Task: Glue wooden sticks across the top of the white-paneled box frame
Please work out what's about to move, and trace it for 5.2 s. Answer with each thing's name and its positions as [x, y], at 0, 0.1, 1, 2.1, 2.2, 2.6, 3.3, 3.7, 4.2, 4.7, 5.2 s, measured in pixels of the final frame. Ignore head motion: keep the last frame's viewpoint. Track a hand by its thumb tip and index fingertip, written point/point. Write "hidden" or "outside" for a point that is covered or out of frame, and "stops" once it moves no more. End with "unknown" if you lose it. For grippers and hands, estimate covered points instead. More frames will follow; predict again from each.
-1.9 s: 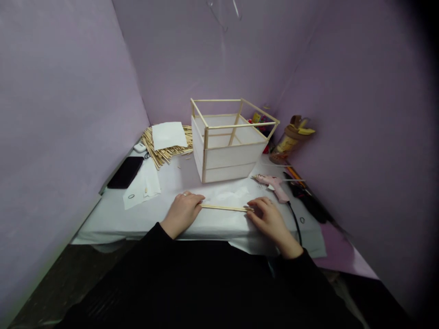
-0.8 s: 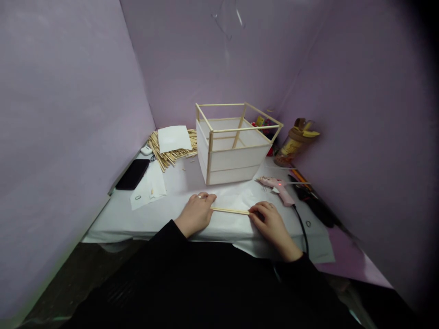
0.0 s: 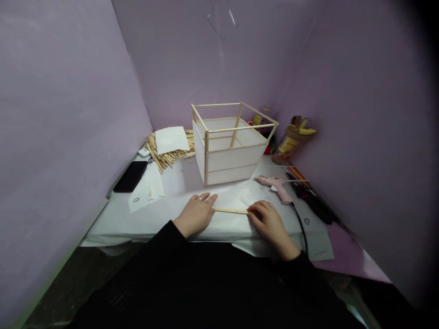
left hand: [212, 208]/[216, 196] [210, 207]/[214, 196] [210, 207]/[215, 194] [197, 199]/[197, 188] [197, 196]/[194, 186] [180, 188]/[177, 187] [188, 209]/[190, 206] [188, 207]/[190, 206] [189, 208]/[190, 208] [189, 209]/[190, 208] [197, 207]/[199, 209]
right hand: [249, 212]/[247, 213] [249, 212]/[247, 213] [249, 212]/[247, 213] [248, 212]/[247, 213] [248, 212]/[247, 213] [248, 212]/[247, 213] [257, 212]/[254, 206] [256, 212]/[253, 210] [254, 210]/[251, 213] [255, 213]/[251, 210] [245, 212]/[242, 215]

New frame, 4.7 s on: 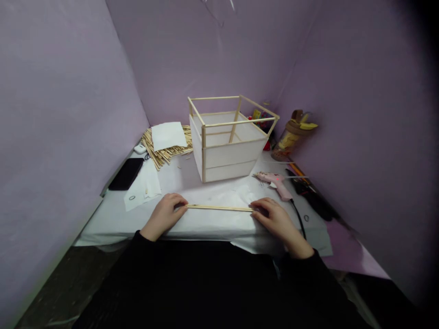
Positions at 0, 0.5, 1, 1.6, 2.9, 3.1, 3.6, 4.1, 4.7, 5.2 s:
left hand: [186, 206]/[187, 205] [194, 204]/[196, 206] [194, 205]/[196, 208] [206, 206]/[206, 207] [212, 208]/[211, 210] [212, 208]/[211, 211] [204, 208]/[205, 208] [189, 207]/[191, 208] [188, 205]/[190, 209] [185, 205]/[186, 208]
right hand: [253, 209]/[250, 206] [244, 208]/[240, 211] [243, 208]/[240, 212] [229, 207]/[227, 209] [221, 207]/[219, 209] [221, 206]/[220, 209] [224, 207]/[221, 206] [247, 209]/[243, 206] [249, 208]/[245, 210] [253, 207]/[248, 210]

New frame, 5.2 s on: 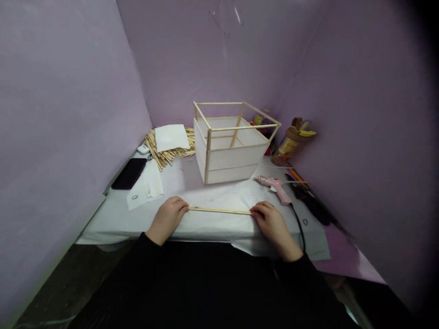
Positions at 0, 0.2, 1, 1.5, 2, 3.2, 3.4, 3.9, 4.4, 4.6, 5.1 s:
pair of joined wooden sticks: [220, 210] [221, 211] [222, 211] [234, 193] [239, 200] [218, 112] [220, 112] [220, 110] [223, 111] [224, 112] [231, 97]
left hand: [188, 206]/[189, 209] [187, 206]/[189, 210] [196, 209]/[197, 209] [207, 207]/[202, 216] [227, 231]/[229, 232] [183, 202]/[182, 191] [184, 204]/[181, 191] [185, 207]/[182, 192] [184, 208]/[183, 194] stops
right hand: [254, 210]/[250, 213] [254, 211]/[249, 213] [252, 211]/[249, 208] [236, 208]/[235, 200] [225, 206]/[230, 211] [223, 116]/[228, 119] [225, 113]/[231, 119] [217, 116]/[229, 115] [223, 116]/[232, 118] [224, 116]/[232, 118] [239, 90]/[249, 97]

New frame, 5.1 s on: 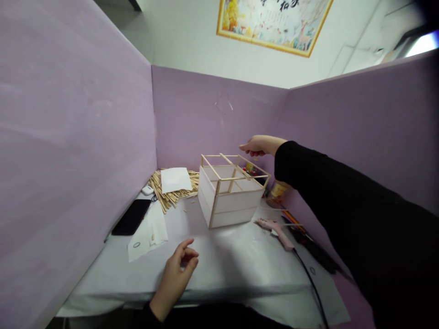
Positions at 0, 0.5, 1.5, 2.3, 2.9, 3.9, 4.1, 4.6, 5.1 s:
pair of joined wooden sticks: [235, 165] [235, 165] [235, 165] [235, 165] [237, 207] [244, 212] stops
white-paneled wooden box frame: [230, 191] [230, 191] [242, 189] [244, 240] stops
pink hot glue gun: [275, 229] [275, 229] [275, 229] [275, 229] [275, 229] [275, 229] [275, 229] [277, 226] [287, 215]
left hand: [195, 256]/[193, 242] [210, 229]/[203, 242] [210, 144]/[207, 148] [201, 193]/[197, 197] [263, 253]/[267, 240] [204, 214]/[207, 212] [219, 195]/[225, 199] [223, 186]/[242, 192] [215, 181]/[227, 183]
right hand: [239, 150]/[247, 155] [264, 158]/[263, 163] [270, 150]/[268, 152] [284, 206]/[271, 201] [233, 194]/[226, 196] [303, 249]/[309, 254] [290, 245]/[295, 251] [278, 238]/[283, 243] [292, 223]/[291, 227]

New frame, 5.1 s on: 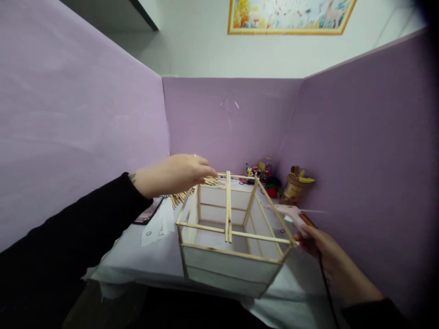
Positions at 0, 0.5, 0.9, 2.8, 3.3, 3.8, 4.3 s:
pair of joined wooden sticks: [228, 207] [223, 206] [212, 193] [208, 192] stops
pink hot glue gun: [292, 215] [283, 164] [253, 163] [246, 165] [249, 180] [255, 211] [260, 213]
left hand: [203, 177]/[216, 179] [220, 193]/[221, 198] [210, 184]/[217, 185] stops
right hand: [300, 225]/[299, 229] [277, 172]/[277, 179] [250, 174]/[258, 177] [244, 176]/[253, 179] unknown

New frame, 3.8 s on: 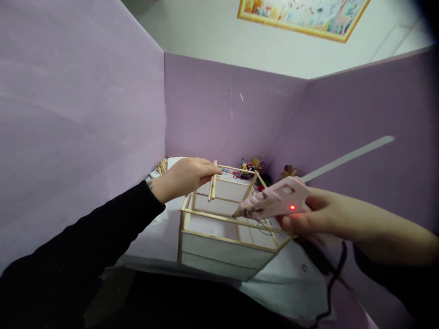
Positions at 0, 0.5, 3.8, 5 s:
pair of joined wooden sticks: [213, 181] [214, 180] [233, 196] [236, 200]
pink hot glue gun: [283, 200] [283, 203] [273, 213] [273, 213]
left hand: [215, 175]/[222, 173] [215, 175]/[222, 174] [226, 179]/[229, 186] [227, 186]/[224, 191]
right hand: [278, 223]/[277, 221] [277, 226]/[273, 222] [281, 189]/[279, 194] [280, 204]/[266, 201]

